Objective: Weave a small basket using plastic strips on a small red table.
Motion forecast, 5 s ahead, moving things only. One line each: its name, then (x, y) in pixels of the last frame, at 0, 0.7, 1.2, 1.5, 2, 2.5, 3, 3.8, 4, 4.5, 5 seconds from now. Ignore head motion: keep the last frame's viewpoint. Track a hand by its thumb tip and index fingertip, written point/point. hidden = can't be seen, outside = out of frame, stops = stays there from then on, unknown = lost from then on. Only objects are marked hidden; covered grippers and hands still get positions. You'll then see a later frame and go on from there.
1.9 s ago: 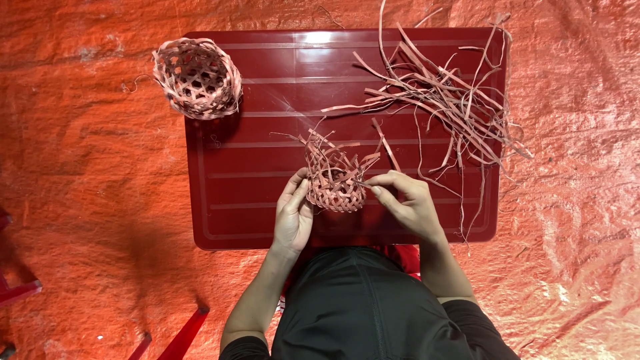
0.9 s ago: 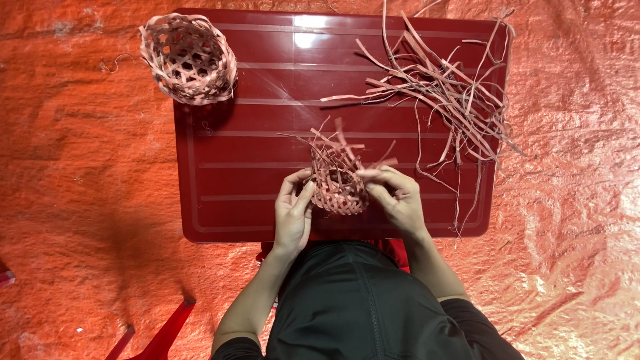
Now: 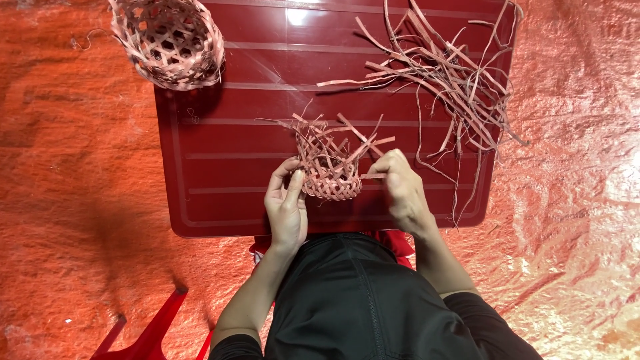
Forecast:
partly woven small pink basket: (330, 175) (330, 179) (329, 177) (332, 180) (336, 189) (335, 187) (339, 188) (338, 199) (335, 200) (335, 199) (339, 195)
left hand: (298, 172)/(294, 163) (301, 174)/(299, 166) (299, 175)/(297, 165) (315, 198)/(289, 166) (345, 201)/(323, 170) (346, 195)/(326, 175) (347, 206)/(336, 176) (335, 187)/(331, 193) (336, 187)/(342, 180) (332, 193)/(338, 192) (338, 184)/(341, 182)
right hand: (394, 176)/(367, 173) (355, 172)/(354, 167) (353, 174)/(349, 170) (354, 176)/(352, 173) (357, 187)/(355, 184) (351, 186)/(347, 173) (345, 181)/(346, 173) (338, 192)/(338, 189) (337, 195)/(337, 192) (337, 194)/(335, 195) (345, 186)/(343, 189)

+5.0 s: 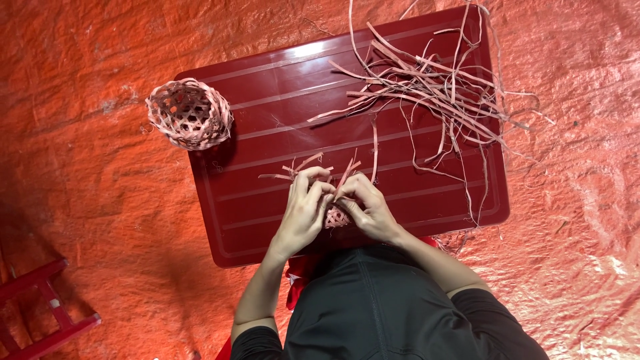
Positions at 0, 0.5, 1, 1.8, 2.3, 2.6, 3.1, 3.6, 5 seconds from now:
left hand: (331, 196)/(333, 193) (330, 198)/(338, 192) (319, 203)/(322, 190) (325, 205)/(325, 200) (321, 198)/(323, 197) (322, 216)/(319, 189) (340, 226)/(323, 187) (335, 229)/(317, 189) (344, 218)/(336, 192)
right hand: (339, 197)/(337, 199) (335, 194)/(336, 190) (331, 198)/(338, 193) (334, 203)/(339, 200) (335, 203)/(336, 186) (354, 196)/(354, 186) (349, 193)/(348, 196) (343, 193)/(344, 196) (353, 203)/(345, 175)

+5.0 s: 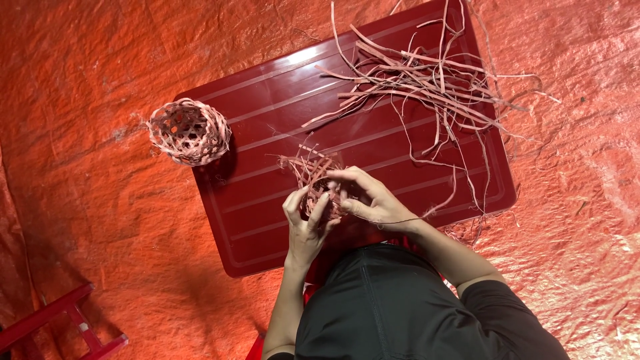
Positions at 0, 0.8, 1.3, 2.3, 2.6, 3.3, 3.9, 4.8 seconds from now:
left hand: (339, 219)/(327, 195) (345, 215)/(336, 189) (346, 217)/(305, 192) (327, 202)/(322, 171) (333, 205)/(325, 171) (325, 200)/(302, 164) (321, 202)/(302, 163) (331, 205)/(340, 198)
right hand: (340, 203)/(330, 177) (346, 215)/(345, 204) (354, 188)/(374, 178) (336, 196)/(332, 192) (337, 194)/(339, 189) (338, 196)/(338, 184) (343, 188)/(350, 186) (336, 204)/(335, 204)

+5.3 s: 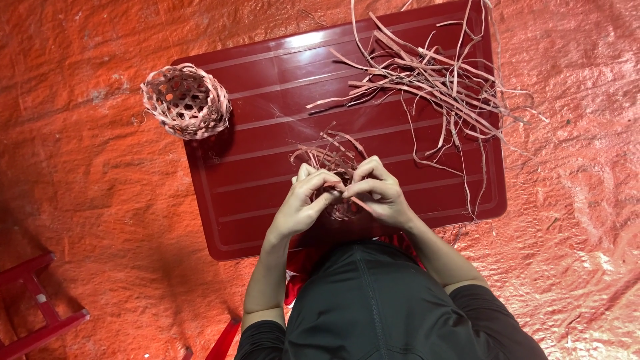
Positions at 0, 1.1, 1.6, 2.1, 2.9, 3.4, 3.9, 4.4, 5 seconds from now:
partly woven small pink basket: (337, 194) (340, 187) (332, 183) (335, 177) (323, 135) (323, 108) (321, 91) (326, 99) (319, 103)
left hand: (338, 194)/(343, 191) (339, 191)/(346, 191) (307, 173)/(309, 170) (319, 168)/(319, 157) (346, 170)/(326, 139) (328, 117)/(311, 98) (319, 93)/(318, 77) (325, 103)/(323, 86) (313, 104)/(320, 96)
right hand: (348, 194)/(344, 194) (348, 187)/(349, 183) (361, 192)/(361, 187) (358, 162)/(352, 154) (320, 134)/(317, 125) (310, 94)/(315, 89) (323, 61)/(319, 63) (336, 82)/(335, 68) (332, 103)/(337, 102)

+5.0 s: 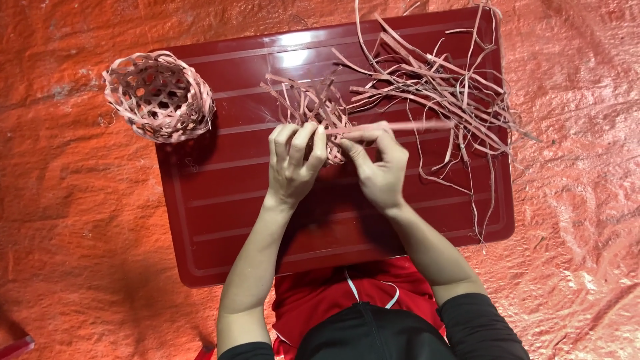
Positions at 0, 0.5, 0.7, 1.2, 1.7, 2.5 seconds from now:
partly woven small pink basket: (325, 137) (335, 154) (334, 153) (324, 154) (326, 149) (335, 151)
left hand: (317, 137)/(326, 130) (340, 170)/(343, 150) (331, 164)/(320, 141) (315, 153)/(328, 136) (322, 148)/(323, 128) (322, 145)/(321, 129)
right hand: (339, 139)/(345, 138) (345, 136)/(350, 124) (342, 142)/(339, 140) (323, 159)/(320, 151) (331, 145)/(329, 140) (334, 144)/(341, 128)

